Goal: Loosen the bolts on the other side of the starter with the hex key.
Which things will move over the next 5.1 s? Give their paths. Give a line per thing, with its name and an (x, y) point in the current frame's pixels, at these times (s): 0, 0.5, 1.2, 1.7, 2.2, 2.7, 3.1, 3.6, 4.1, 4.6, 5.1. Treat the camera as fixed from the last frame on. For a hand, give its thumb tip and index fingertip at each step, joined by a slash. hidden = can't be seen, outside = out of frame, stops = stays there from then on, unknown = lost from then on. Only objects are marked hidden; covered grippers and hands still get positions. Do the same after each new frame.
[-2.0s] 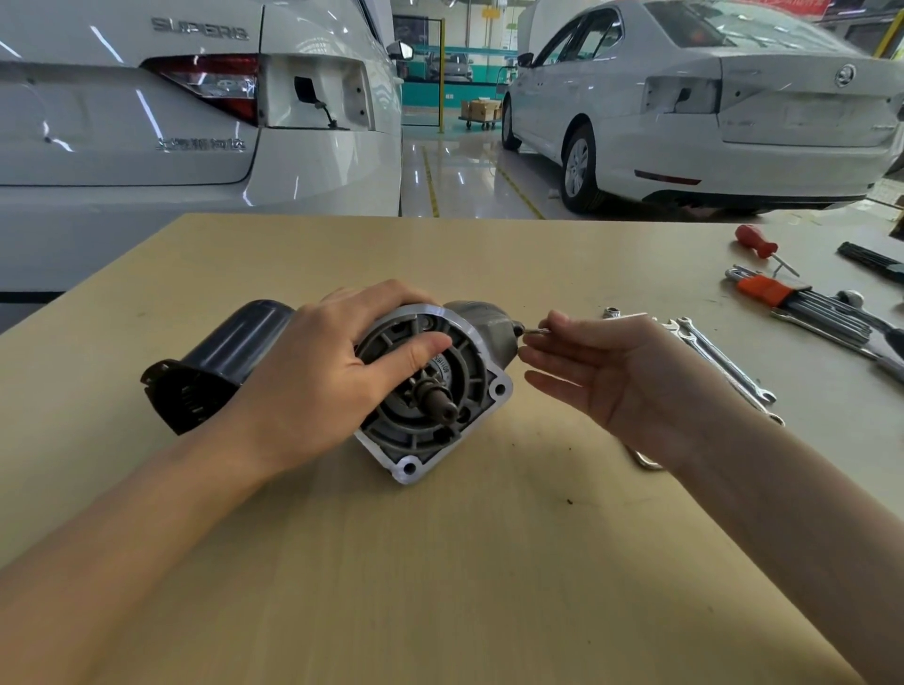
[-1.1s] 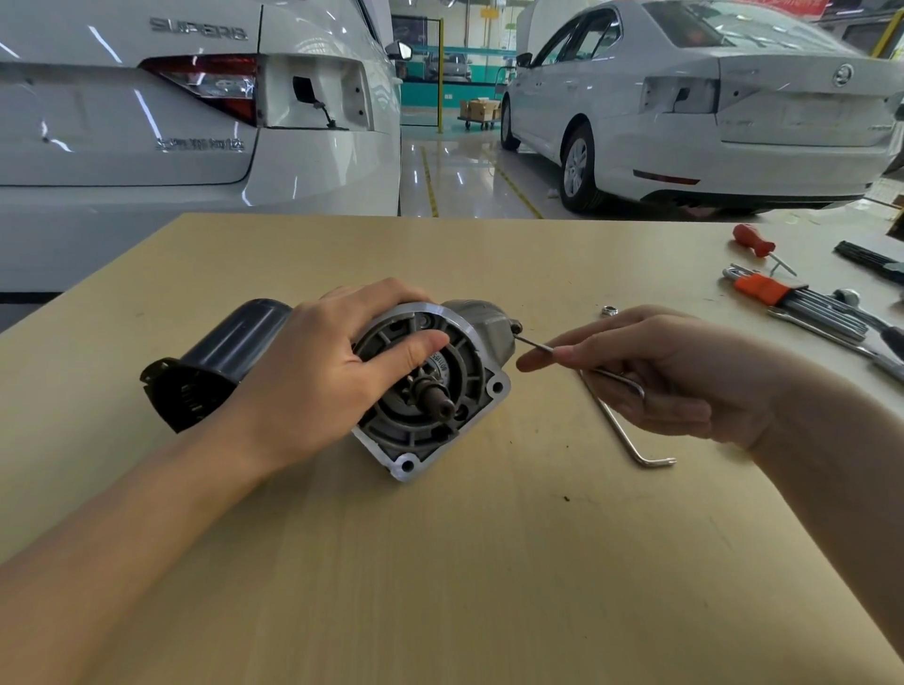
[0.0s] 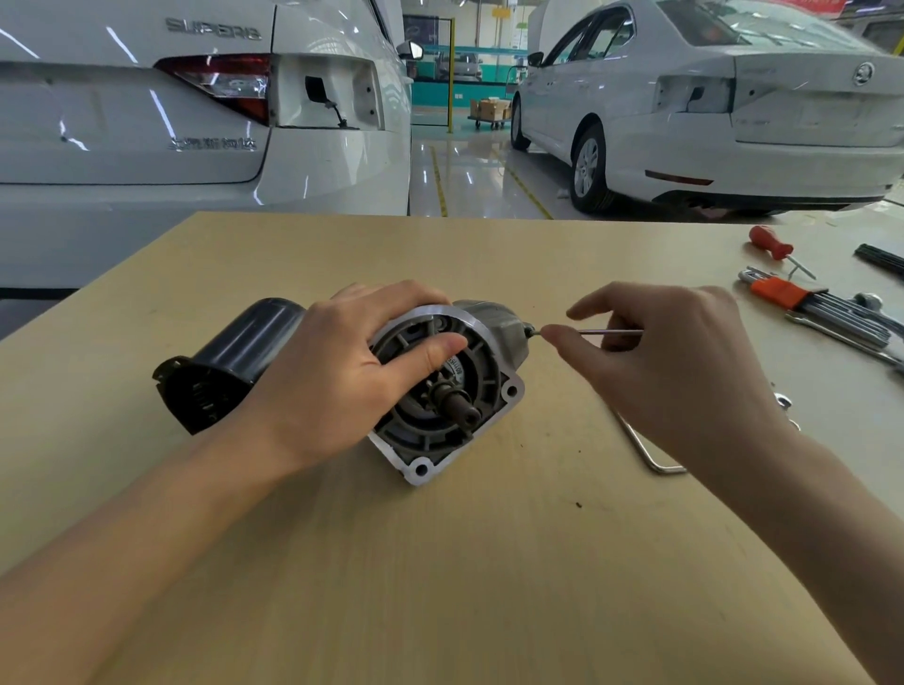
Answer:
small silver hex key: (600, 332) (592, 344) (585, 307) (584, 315) (581, 317) (593, 328) (595, 337) (586, 334) (572, 327) (586, 317) (594, 319)
right hand: (542, 325)/(550, 318) (592, 362)/(605, 374) (607, 246)/(538, 325) (596, 301)/(568, 337) (580, 309)/(570, 333) (567, 323)/(548, 335) (545, 328)/(536, 347) (532, 337)/(520, 344) (491, 278)/(529, 378) (548, 250)/(515, 335) (596, 267)/(556, 347)

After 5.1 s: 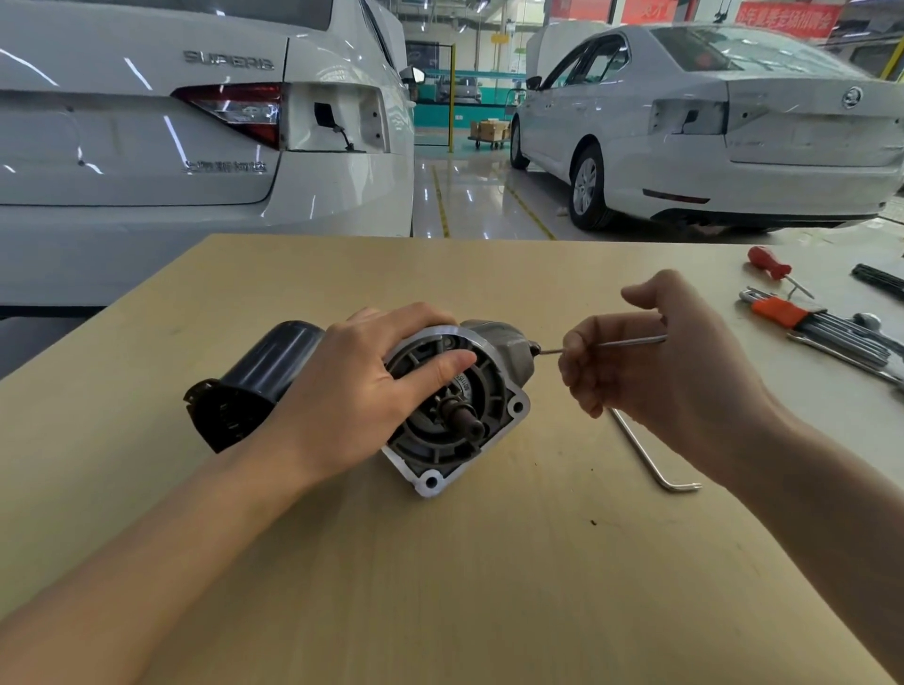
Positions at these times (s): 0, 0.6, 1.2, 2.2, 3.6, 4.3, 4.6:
small silver hex key: (607, 345) (603, 356) (588, 350) (596, 356) (594, 342) (582, 362) (588, 352)
right hand: (607, 294)/(572, 371) (607, 341)/(578, 399) (571, 378)/(515, 387) (561, 344)/(542, 346) (586, 321)/(570, 354) (520, 359)/(547, 394) (541, 306)/(552, 365)

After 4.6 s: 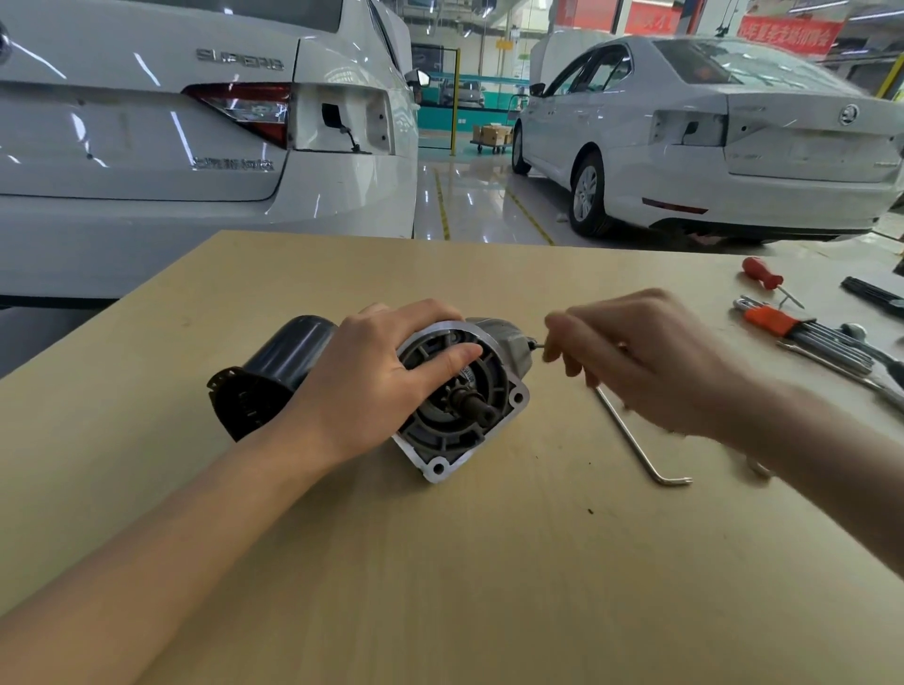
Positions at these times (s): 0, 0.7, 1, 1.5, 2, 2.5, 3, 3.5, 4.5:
small silver hex key: (590, 350) (599, 349) (598, 340) (591, 347) (591, 338) (590, 357) (597, 336) (590, 330) (590, 347)
right hand: (548, 305)/(555, 362) (620, 307)/(561, 349) (622, 296)/(559, 351) (542, 327)/(571, 374) (630, 257)/(568, 351) (564, 330)/(557, 369) (619, 291)/(572, 343) (607, 302)/(562, 331) (607, 346)/(580, 352)

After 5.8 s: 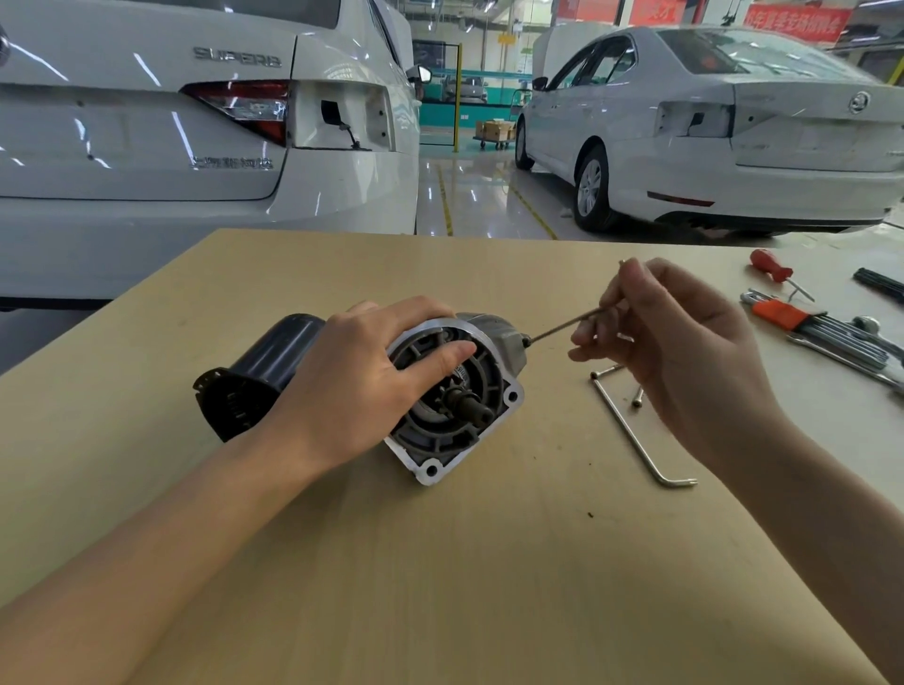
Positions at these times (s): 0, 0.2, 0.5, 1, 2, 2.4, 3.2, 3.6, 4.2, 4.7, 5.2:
starter motor with silver housing and black body: (412, 387) (412, 388) (411, 387) (412, 386) (399, 399) (394, 391) (380, 395) stops
small silver hex key: (585, 316) (580, 324) (595, 336) (618, 353) (569, 410) (576, 369) (561, 366) (564, 367) (536, 360) (550, 304) (497, 289)
left hand: (474, 339)/(474, 326) (470, 343)/(473, 329) (468, 343)/(471, 328) (471, 343)/(470, 329) (508, 401)/(488, 340) (513, 414)/(460, 356) (493, 384)/(448, 370) stops
right hand: (630, 270)/(605, 306) (577, 306)/(564, 316) (527, 372)/(518, 382) (622, 272)/(599, 318) (496, 443)/(483, 372) (534, 366)/(534, 361) (527, 364)/(533, 369) (524, 356)/(531, 367) (534, 361)/(518, 350) (519, 355)/(512, 338) (509, 363)/(497, 342)

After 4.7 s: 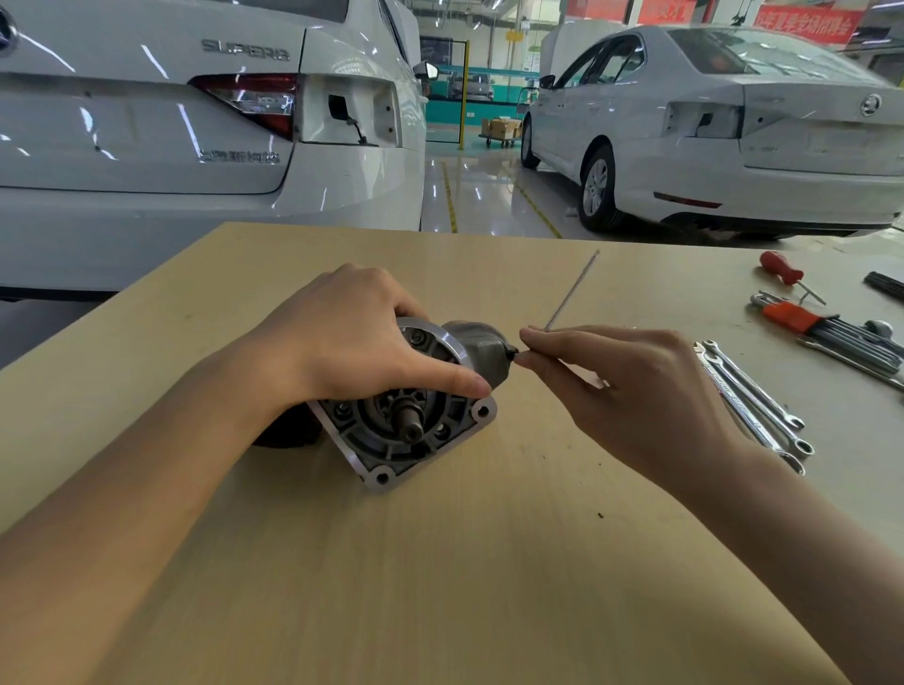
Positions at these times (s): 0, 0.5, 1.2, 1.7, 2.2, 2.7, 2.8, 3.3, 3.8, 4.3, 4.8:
small silver hex key: (565, 302) (511, 286) (457, 332) (531, 276) (589, 352) (572, 353) (572, 353) (576, 351) (585, 307) (497, 309) (476, 324)
left hand: (504, 382)/(454, 367) (503, 383)/(458, 366) (507, 382)/(455, 366) (504, 380)/(461, 358) (516, 369)/(450, 366) (516, 370)/(447, 369) (515, 370)/(451, 364) (516, 373)/(455, 365) (517, 376)/(458, 360) (517, 380)/(462, 361) (520, 378)/(475, 356)
right hand: (532, 354)/(525, 336) (521, 361)/(510, 340) (520, 357)/(507, 349) (540, 340)/(545, 331) (545, 347)/(536, 353) (543, 345)/(529, 357) (541, 346)/(530, 357) (542, 343)/(530, 355) (511, 354)/(512, 353) (533, 340)/(519, 323) (506, 364)/(512, 362)

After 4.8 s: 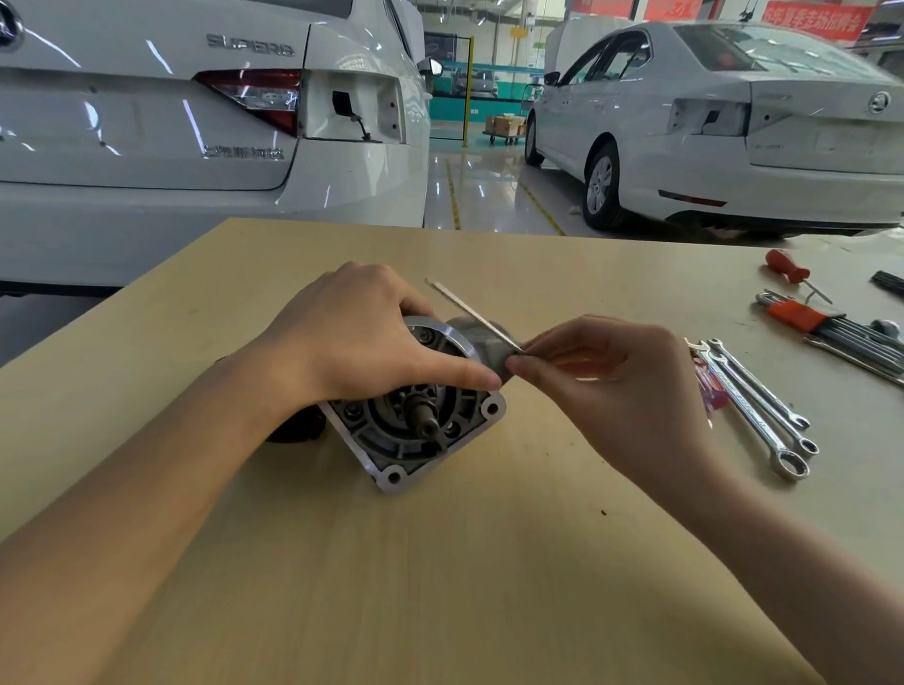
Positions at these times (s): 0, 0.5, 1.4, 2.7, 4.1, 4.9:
small silver hex key: (480, 319) (528, 277) (463, 333) (586, 350) (535, 312) (615, 227)
right hand: (510, 359)/(516, 357) (528, 341)/(535, 339) (523, 350)/(519, 349) (541, 340)/(530, 349) (519, 355)/(513, 350) (613, 276)/(591, 282)

